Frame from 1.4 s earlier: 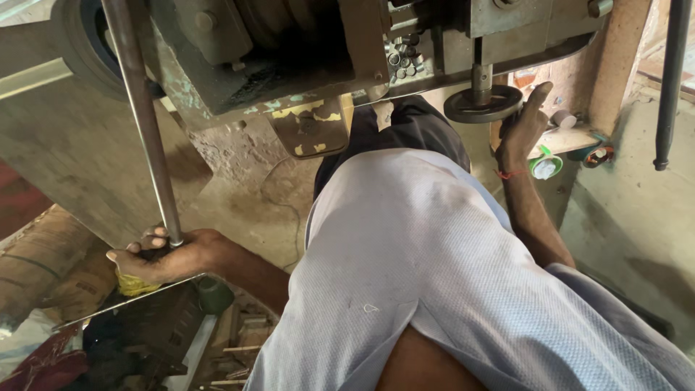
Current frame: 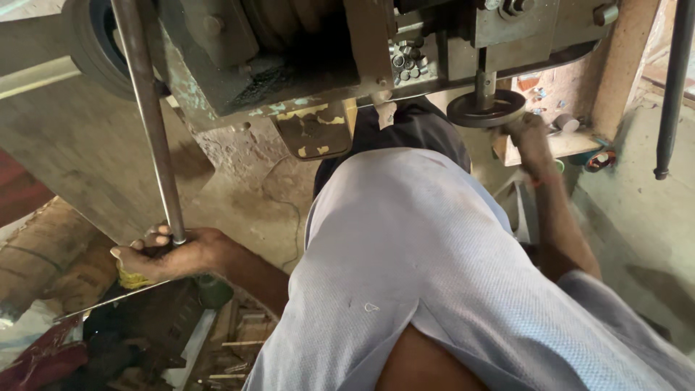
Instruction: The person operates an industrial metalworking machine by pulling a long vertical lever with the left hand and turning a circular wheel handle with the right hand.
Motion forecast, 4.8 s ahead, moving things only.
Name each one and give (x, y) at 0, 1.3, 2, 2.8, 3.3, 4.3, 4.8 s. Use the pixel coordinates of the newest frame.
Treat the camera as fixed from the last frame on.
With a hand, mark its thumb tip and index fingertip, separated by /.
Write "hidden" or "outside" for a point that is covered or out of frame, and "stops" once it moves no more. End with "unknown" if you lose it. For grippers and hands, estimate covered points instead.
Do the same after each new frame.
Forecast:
long steel lever: (151, 119) (155, 118) (165, 119) (153, 119) stops
left hand: (119, 257)/(126, 245) (150, 237)/(121, 243) (157, 250)/(134, 247) (139, 249)/(117, 247) (133, 264)/(121, 249) (163, 236)/(135, 256) (124, 264)/(118, 248)
right hand: (488, 118)/(478, 113) (483, 119)/(468, 141) (473, 113)/(470, 104) (509, 110)/(481, 119) (539, 92)/(497, 96) (467, 121)/(467, 123) (489, 120)/(477, 113)

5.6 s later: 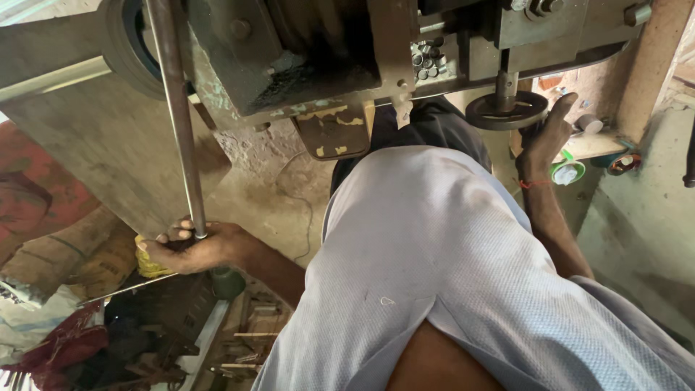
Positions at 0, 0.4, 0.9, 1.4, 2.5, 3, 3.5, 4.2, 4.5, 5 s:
left hand: (151, 254)/(142, 234) (148, 251)/(150, 239) (155, 252)/(151, 237) (143, 248)/(152, 241) (148, 249)/(154, 236) (146, 245)/(154, 238) (179, 226)/(152, 237) (144, 250)/(154, 238) (144, 245)/(156, 236) (147, 248)/(161, 240)
right hand: (572, 99)/(521, 105) (478, 124)/(480, 116) (478, 135)/(479, 143) (493, 129)/(484, 135) (575, 96)/(526, 102) (521, 120)/(514, 124) (490, 116)/(490, 114) (539, 105)/(507, 123) (571, 98)/(523, 107) (500, 114)/(496, 126)

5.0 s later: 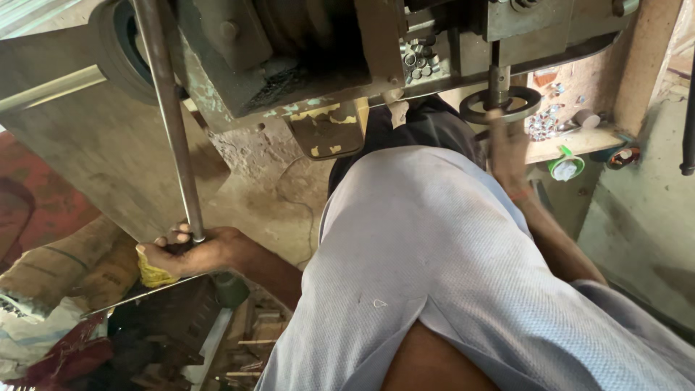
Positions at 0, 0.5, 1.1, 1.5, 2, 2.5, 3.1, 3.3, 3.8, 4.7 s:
left hand: (143, 253)/(156, 245) (141, 251)/(145, 241) (141, 256)/(150, 244) (141, 254)/(150, 246) (144, 254)/(153, 240) (141, 254)/(154, 243) (177, 247)/(156, 242) (142, 254)/(152, 240) (135, 251)/(137, 240) (179, 238)/(153, 247)
right hand: (494, 110)/(490, 122) (475, 143)/(466, 146) (499, 120)/(488, 118) (511, 113)/(488, 125) (566, 88)/(516, 111) (463, 123)/(468, 125) (487, 107)/(482, 107) (469, 127)/(468, 126) (485, 115)/(474, 124) (497, 118)/(494, 118)

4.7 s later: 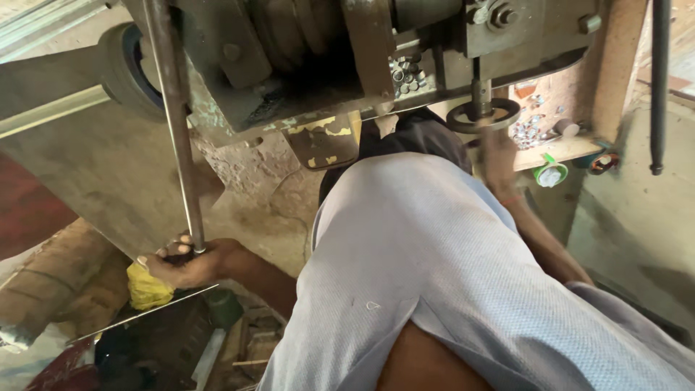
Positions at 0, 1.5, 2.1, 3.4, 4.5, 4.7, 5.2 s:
long steel lever: (178, 125) (168, 125) (169, 128) (162, 130) (168, 128) (165, 129) (180, 132)
left hand: (173, 246)/(146, 255) (138, 263)/(141, 246) (139, 268)/(139, 248) (128, 258)/(140, 246) (134, 258)/(149, 246) (133, 259)/(139, 246) (166, 237)/(139, 245)
right hand: (482, 126)/(479, 126) (484, 120)/(476, 122) (545, 98)/(512, 130) (471, 133)/(462, 141) (520, 104)/(489, 115) (447, 127)/(451, 132) (463, 129)/(461, 126)

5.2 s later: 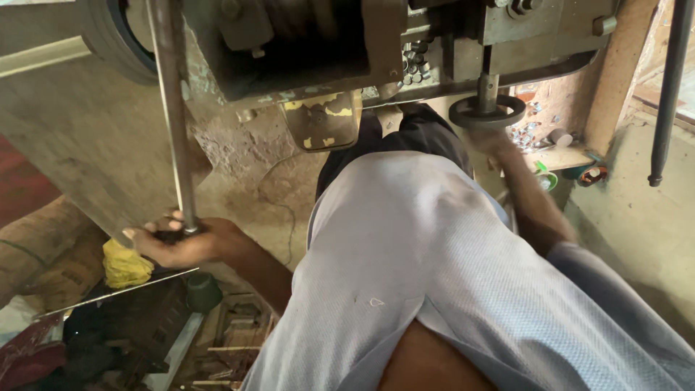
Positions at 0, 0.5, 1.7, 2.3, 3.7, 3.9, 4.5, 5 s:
long steel lever: (177, 115) (165, 117) (164, 116) stops
left hand: (158, 225)/(128, 231) (124, 250)/(131, 229) (139, 241)/(121, 232) (125, 248)/(129, 234) stops
right hand: (464, 131)/(462, 128) (490, 120)/(482, 112) (518, 111)/(493, 118) (460, 139)/(460, 146) (547, 104)/(506, 132) (550, 97)/(510, 131) (499, 129)/(490, 131) (463, 127)/(459, 115)

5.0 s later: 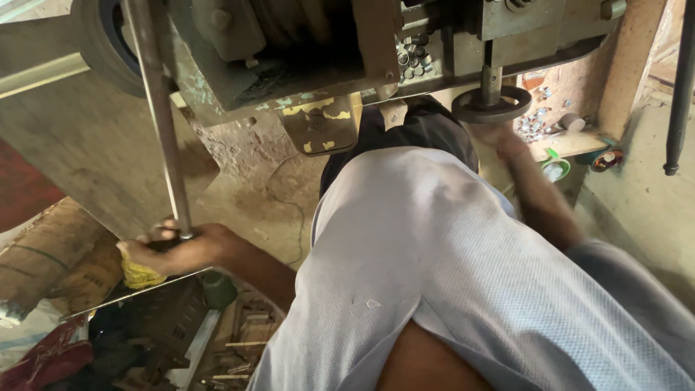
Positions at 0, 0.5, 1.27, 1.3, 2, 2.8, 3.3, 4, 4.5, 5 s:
long steel lever: (162, 117) (159, 118) (160, 121) (160, 121) (176, 136) (163, 128) (162, 124) (160, 121) (171, 126) (164, 124)
left hand: (129, 254)/(135, 238) (123, 251)/(140, 243) (127, 253)/(141, 243) (128, 253)/(140, 243) (133, 244)/(133, 229) (128, 257)/(137, 245) (126, 252)/(141, 243) (127, 253)/(138, 240) (157, 249)/(146, 245) (129, 254)/(137, 241)
right hand: (466, 121)/(462, 109) (461, 121)/(459, 123) (550, 92)/(506, 113) (549, 92)/(508, 119) (471, 141)/(468, 143) (464, 115)/(465, 117) (552, 96)/(503, 108) (458, 128)/(457, 123) (470, 113)/(462, 109) (502, 109)/(496, 103)

